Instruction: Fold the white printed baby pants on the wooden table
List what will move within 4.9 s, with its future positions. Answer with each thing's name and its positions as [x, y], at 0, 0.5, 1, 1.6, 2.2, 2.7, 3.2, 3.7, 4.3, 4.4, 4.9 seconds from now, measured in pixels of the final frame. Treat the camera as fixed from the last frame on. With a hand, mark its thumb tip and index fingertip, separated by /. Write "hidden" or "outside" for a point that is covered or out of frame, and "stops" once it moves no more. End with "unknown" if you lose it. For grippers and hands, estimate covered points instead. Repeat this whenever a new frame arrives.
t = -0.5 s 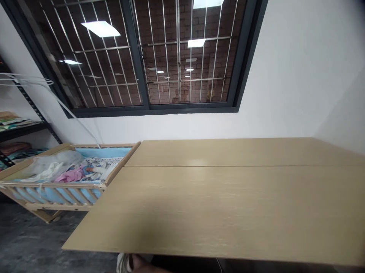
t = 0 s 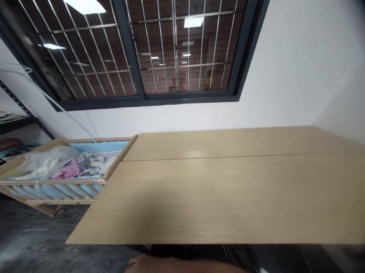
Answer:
white printed baby pants: [134, 236] [144, 210] [183, 192] [181, 191] [180, 189] [170, 192] [168, 195] [168, 191] [168, 193] [168, 192] [174, 201]

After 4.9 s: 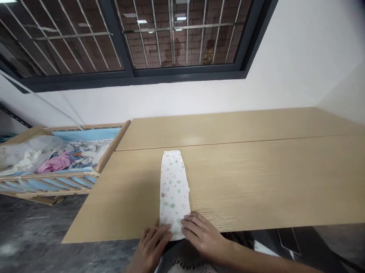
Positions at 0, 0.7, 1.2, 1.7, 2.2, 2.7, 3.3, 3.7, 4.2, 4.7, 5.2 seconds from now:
white printed baby pants: [175, 193] [173, 172] [175, 168] [173, 169] [174, 170] [176, 168] [182, 171] [181, 166] stops
left hand: [160, 241]/[172, 236] [164, 157]/[165, 155] [177, 177]/[171, 170] [177, 195]/[172, 185] [175, 194]/[172, 185] [164, 188]/[169, 184] [169, 182]/[172, 183] [169, 160]/[170, 161] [189, 174]/[181, 160] [177, 180]/[175, 167] [174, 175]/[176, 173]
right hand: [187, 237]/[178, 232] [178, 155]/[177, 156] [172, 159]/[170, 153] [167, 175]/[160, 167] [171, 162]/[166, 153] [188, 184]/[185, 180] [194, 179]/[192, 181] [189, 157]/[188, 159] [183, 177]/[178, 161] [190, 177]/[189, 159] [190, 174]/[184, 164]

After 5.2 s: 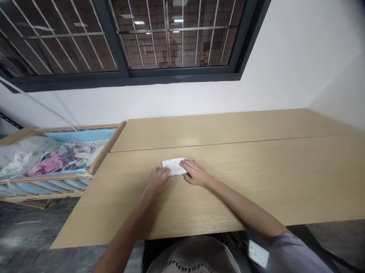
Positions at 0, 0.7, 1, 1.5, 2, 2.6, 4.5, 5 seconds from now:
white printed baby pants: [175, 167] [177, 171] [176, 173] [176, 171] [176, 173] [176, 172] hidden outside
left hand: [169, 177]/[171, 174] [169, 177]/[167, 173] [169, 176]/[166, 175] [188, 193]/[180, 184] [187, 193]/[180, 181] [170, 174]/[166, 175] unknown
right hand: [185, 175]/[179, 165] [173, 162]/[173, 153] [174, 159]/[172, 155] [176, 188]/[166, 180] [176, 170]/[168, 162] [181, 162]/[179, 154] unknown

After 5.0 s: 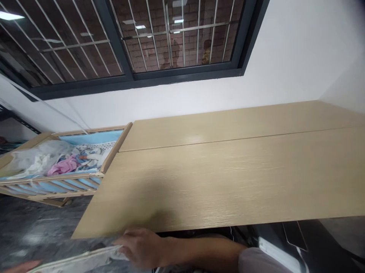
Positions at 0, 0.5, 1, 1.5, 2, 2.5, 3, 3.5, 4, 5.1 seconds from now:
white printed baby pants: [80, 262] [148, 207] [180, 186] [183, 180] [183, 179] [183, 179] [183, 179] [171, 183] [170, 187] [170, 186]
right hand: [116, 266]/[108, 253] [179, 181]/[171, 177] [200, 148]/[199, 148] [198, 143]/[195, 143] [198, 145]/[196, 144] [198, 146]/[196, 144] [196, 146]/[196, 144] [173, 143]/[174, 142] [162, 148]/[164, 147] [168, 158]/[163, 151]

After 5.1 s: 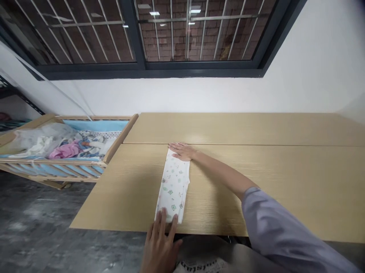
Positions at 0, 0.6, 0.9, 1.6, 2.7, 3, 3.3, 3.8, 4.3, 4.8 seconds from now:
white printed baby pants: [174, 185] [175, 181] [178, 191] [177, 168] [176, 162] [177, 166] [178, 166] [178, 163] [184, 173] [183, 166]
left hand: [174, 236]/[177, 216] [168, 232]/[171, 218] [157, 241]/[174, 235] [170, 152]/[170, 149] [181, 189]/[176, 181] [178, 189]/[176, 180] [177, 187]/[176, 181] [164, 182]/[171, 182] [170, 186]/[172, 188] [173, 158]/[174, 159]
right hand: [173, 155]/[168, 147] [183, 239]/[173, 221] [191, 237]/[179, 235] [184, 151]/[183, 152] [168, 177]/[161, 168] [172, 159]/[167, 151] [174, 159]/[169, 149] [190, 177]/[189, 177] [197, 186]/[194, 185] [194, 157]/[193, 156]

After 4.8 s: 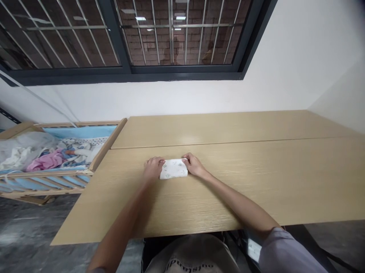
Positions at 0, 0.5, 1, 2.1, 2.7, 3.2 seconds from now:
white printed baby pants: [174, 168] [174, 169] [175, 169] [180, 163] [180, 167] [179, 168]
left hand: [163, 161]/[165, 162] [179, 173]/[174, 160] [172, 175]/[167, 162] [174, 168]/[169, 164] [184, 180]/[176, 172] [191, 189]/[181, 176]
right hand: [184, 159]/[183, 157] [176, 178]/[173, 163] [180, 179]/[180, 162] [180, 155]/[179, 145] [175, 164]/[169, 155] [181, 171]/[172, 163]

